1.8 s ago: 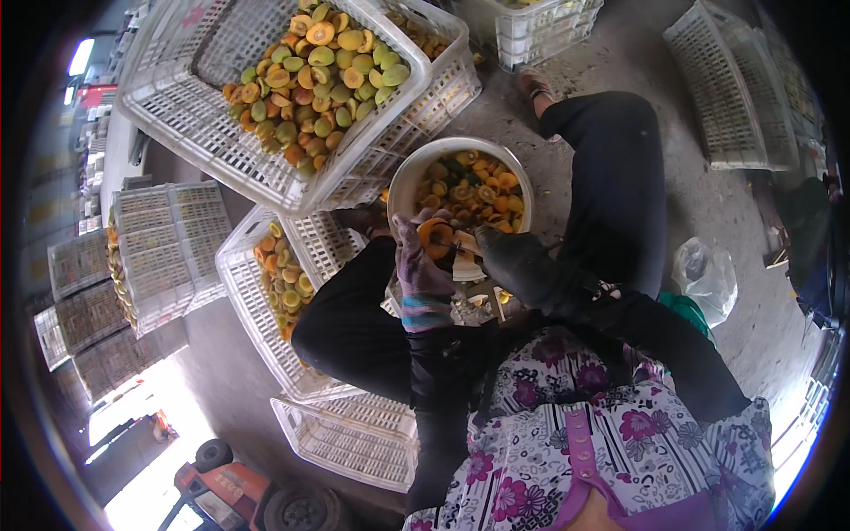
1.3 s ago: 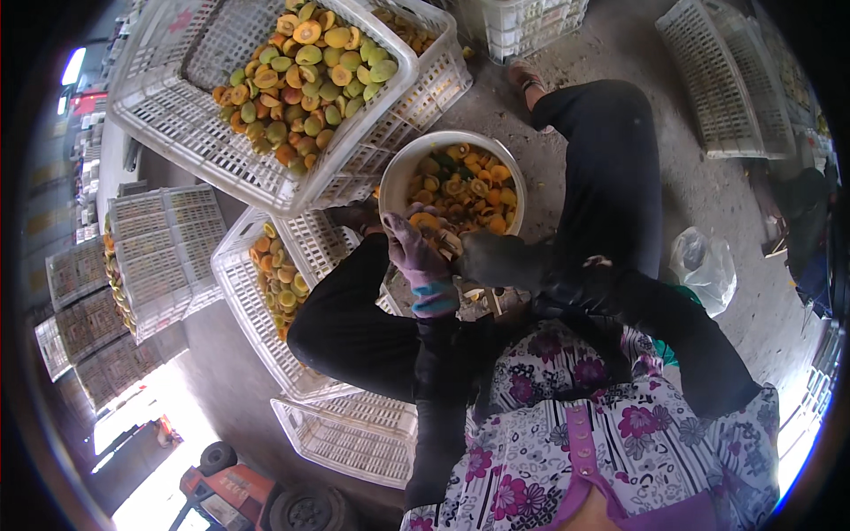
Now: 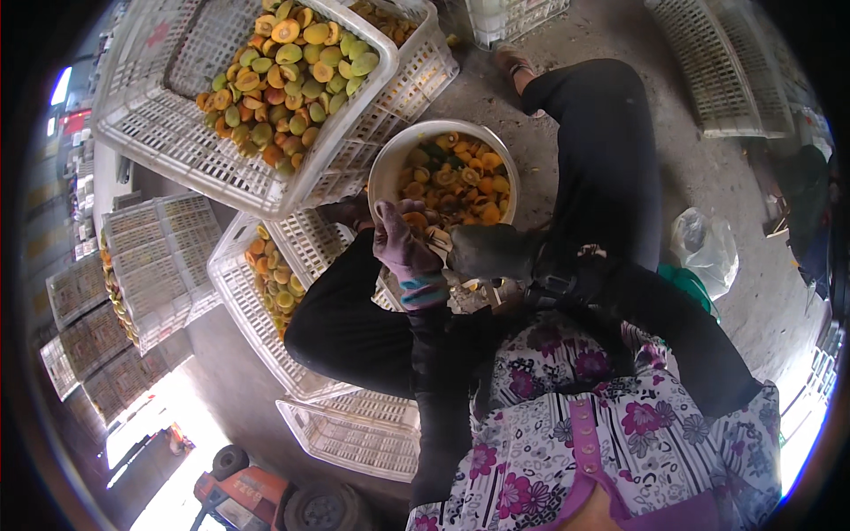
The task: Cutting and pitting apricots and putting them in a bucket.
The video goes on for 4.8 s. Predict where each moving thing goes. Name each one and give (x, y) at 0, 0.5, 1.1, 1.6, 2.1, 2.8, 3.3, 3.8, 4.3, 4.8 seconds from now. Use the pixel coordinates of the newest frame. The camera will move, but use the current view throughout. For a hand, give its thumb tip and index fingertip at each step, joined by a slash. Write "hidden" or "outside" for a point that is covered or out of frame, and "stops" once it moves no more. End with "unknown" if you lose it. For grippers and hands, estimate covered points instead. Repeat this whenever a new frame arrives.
wooden-handled pitting knife: (438, 240) (431, 244) (433, 240) (444, 203) (433, 222) (427, 236) (427, 250) (440, 252) (479, 188) (470, 182)
orange apricot half: (414, 222) (413, 231) (418, 218) (394, 212) (407, 211) (412, 219) (400, 229) (410, 221) (381, 292) (336, 395)
left hand: (379, 205)/(408, 202) (384, 212)/(408, 213) (393, 188)/(418, 196) (368, 197)/(390, 189) (369, 205)/(400, 188) (371, 208)/(401, 198) (368, 211)/(398, 206) (366, 213)/(402, 203) (399, 301)/(382, 271) (393, 480)/(391, 412)
right hand: (459, 255)/(455, 245) (451, 273)/(455, 266) (454, 264)/(446, 270) (461, 237)/(457, 222) (432, 250)/(440, 232) (443, 245)/(444, 232) (446, 267)/(450, 256) (456, 269)/(457, 252) (480, 214)/(483, 211) (465, 204)/(477, 213)

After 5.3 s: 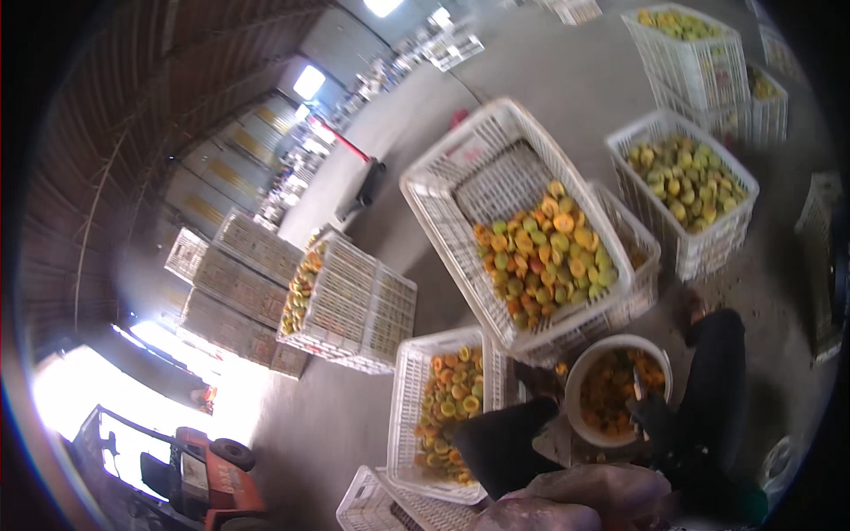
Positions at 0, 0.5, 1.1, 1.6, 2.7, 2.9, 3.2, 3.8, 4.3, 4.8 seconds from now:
wooden-handled pitting knife: (637, 386) (639, 392) (628, 407) (631, 403) (602, 414) (597, 422) (596, 429) (607, 418) (625, 413) (622, 419)
orange apricot half: (534, 475) (457, 530) hidden hidden hidden hidden hidden hidden hidden hidden
yellow apricot half: hidden hidden hidden (560, 287) (591, 396) (591, 396) (595, 395) (603, 394) (522, 373) hidden
left hand: (565, 509)/(592, 467) outside/(419, 460) (552, 251)/(549, 243) (556, 275)/(564, 277) (575, 378)/(594, 380) (575, 384)/(593, 384) (591, 385)/(602, 402) (596, 363)/(608, 376) (512, 370)/(524, 363) (563, 280)/(552, 264)
right hand: (629, 406)/(633, 411) (582, 423)/(587, 423) (627, 431)/(634, 422) (630, 422)/(638, 410) (606, 433)/(611, 430) (600, 446)/(598, 448) (598, 452)/(594, 455) (608, 428)/(606, 421) (629, 426)/(632, 422) (622, 434)/(629, 422)

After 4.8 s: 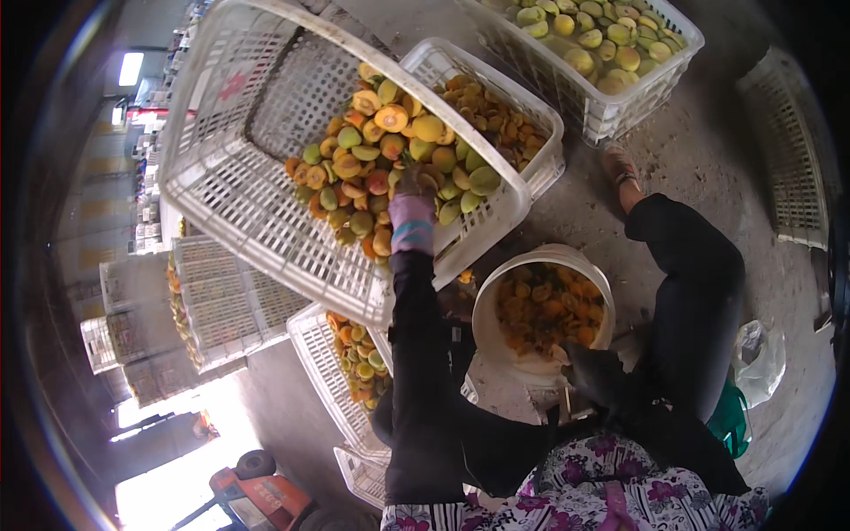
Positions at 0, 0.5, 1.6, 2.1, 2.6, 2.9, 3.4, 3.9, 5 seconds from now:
wooden-handled pitting knife: (559, 354) (551, 349) (532, 372) (538, 381) (537, 381) (531, 388) (555, 346) (565, 349) (530, 384)
yellow-green apricot half: (428, 179) (450, 312) (514, 369) (520, 378) (517, 359) (512, 357) hidden hidden hidden
orange apricot half: hidden hidden hidden hidden hidden hidden hidden (393, 234) (505, 385)
left hand: (427, 191)/(405, 173) (432, 316)/(448, 293) (511, 365)/(519, 350) (497, 371)/(521, 353) (488, 347)/(520, 338) (489, 335)/(517, 338) (366, 365)/(383, 330) (395, 232)/(380, 223) (466, 370)/(514, 354)
right hand: (564, 373)/(569, 356) (557, 372)/(557, 341) (542, 402)/(540, 401) (542, 410)/(544, 412) (539, 407)/(541, 403) (546, 388)/(544, 378) (570, 362)/(572, 342) (572, 366)/(575, 341) (556, 392)/(558, 382)

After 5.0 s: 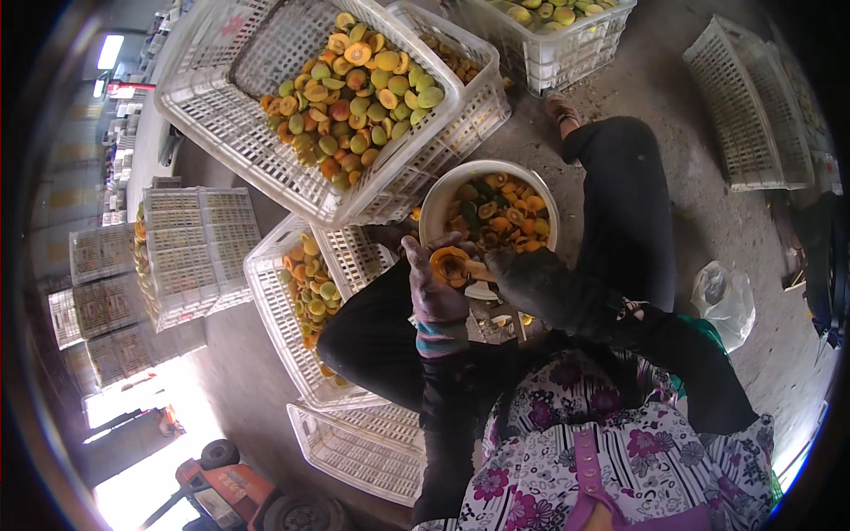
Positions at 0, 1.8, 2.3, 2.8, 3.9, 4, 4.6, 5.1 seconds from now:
wooden-handled pitting knife: (475, 269) (487, 291) (518, 261) (516, 261) (497, 283) (499, 280) (487, 277) (487, 278)
yellow apricot half: hidden hidden hidden (337, 161) (466, 276) (471, 274) hidden hidden
left hand: (407, 242)/(457, 237) (421, 225)/(447, 236) (335, 160)/(328, 148) (329, 150)/(338, 153) (421, 245)/(469, 248) (425, 238)/(470, 246) (450, 220)/(473, 239) (466, 228)/(472, 245)
right hand: (504, 278)/(505, 266) (499, 302)/(497, 292) (533, 274)/(534, 253) (526, 275)/(529, 259) (516, 297)/(524, 285) (512, 297)/(519, 285) (496, 297)/(500, 298) (500, 311)/(498, 320)

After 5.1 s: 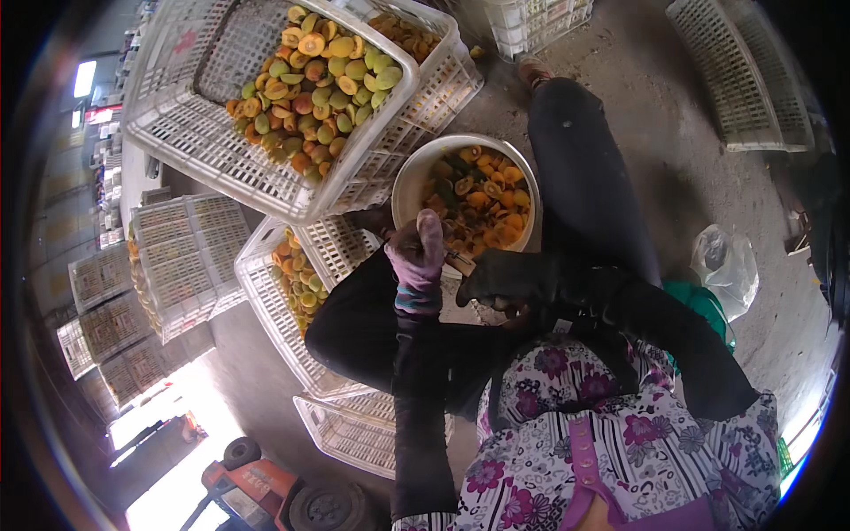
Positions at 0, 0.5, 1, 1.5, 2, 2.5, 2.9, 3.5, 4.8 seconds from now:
wooden-handled pitting knife: (460, 263) (459, 260) (457, 249) (468, 254) (468, 239) (463, 239) (463, 242) (466, 234) (460, 264)
yellow apricot half: hidden (421, 243) (422, 237) (428, 229) (434, 221) (434, 225) (431, 226) (438, 222) (412, 244)
left hand: (429, 215)/(441, 230) (390, 213)/(426, 213) (382, 210)/(416, 217) (426, 209)/(444, 209) (401, 193)/(424, 205) (398, 196)/(426, 207) (397, 200)/(431, 207) (393, 200)/(426, 200) (381, 224)/(401, 226)
right hand: (476, 296)/(475, 305) (469, 294)/(474, 299) (470, 279)/(474, 281) (479, 288)/(475, 291) (479, 255)/(472, 248) (468, 258)/(470, 248) (476, 267)/(477, 271) (473, 253)/(469, 237) (474, 270)/(470, 264)

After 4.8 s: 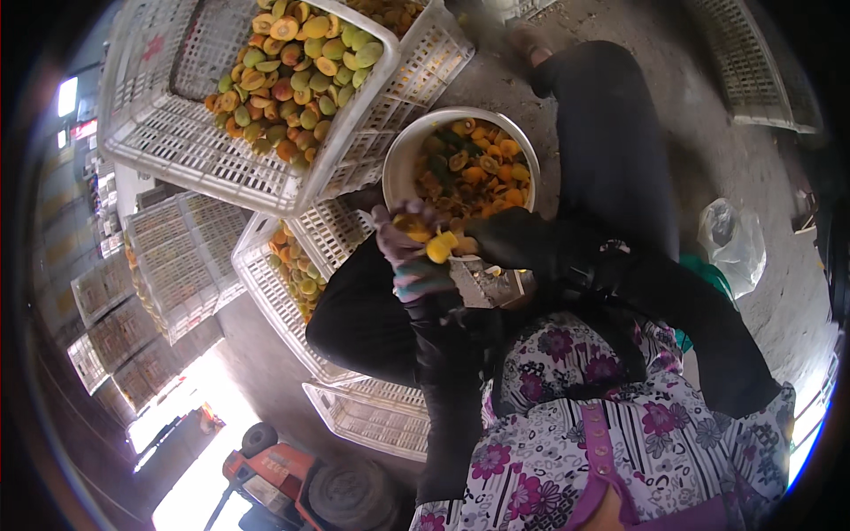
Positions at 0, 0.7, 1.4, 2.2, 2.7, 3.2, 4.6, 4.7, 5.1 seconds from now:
wooden-handled pitting knife: (462, 244) (501, 215) (497, 214) (462, 200) (435, 235) (446, 234) (502, 201) (496, 198) (457, 181)
yellow-orange apricot half: hidden hidden hidden (386, 210) (406, 235) hidden hidden hidden hidden
orange apricot half: hidden hidden hidden hidden hidden hidden hidden (314, 136) (418, 204)
left hand: (376, 206)/(398, 207) (236, 113)/(234, 114) (319, 126)/(289, 119) (355, 200)/(395, 182) (362, 219)/(410, 199) (391, 198)/(416, 197) (321, 129)/(311, 129) (304, 129)/(308, 127) (437, 191)/(453, 195)
right hand: (477, 251)/(473, 244) (513, 234)/(508, 209) (508, 230)/(503, 204) (480, 229)/(475, 188) (461, 240)/(444, 222) (466, 247)/(466, 234) (515, 220)/(517, 199) (511, 216)/(511, 193) (454, 200)/(443, 178)

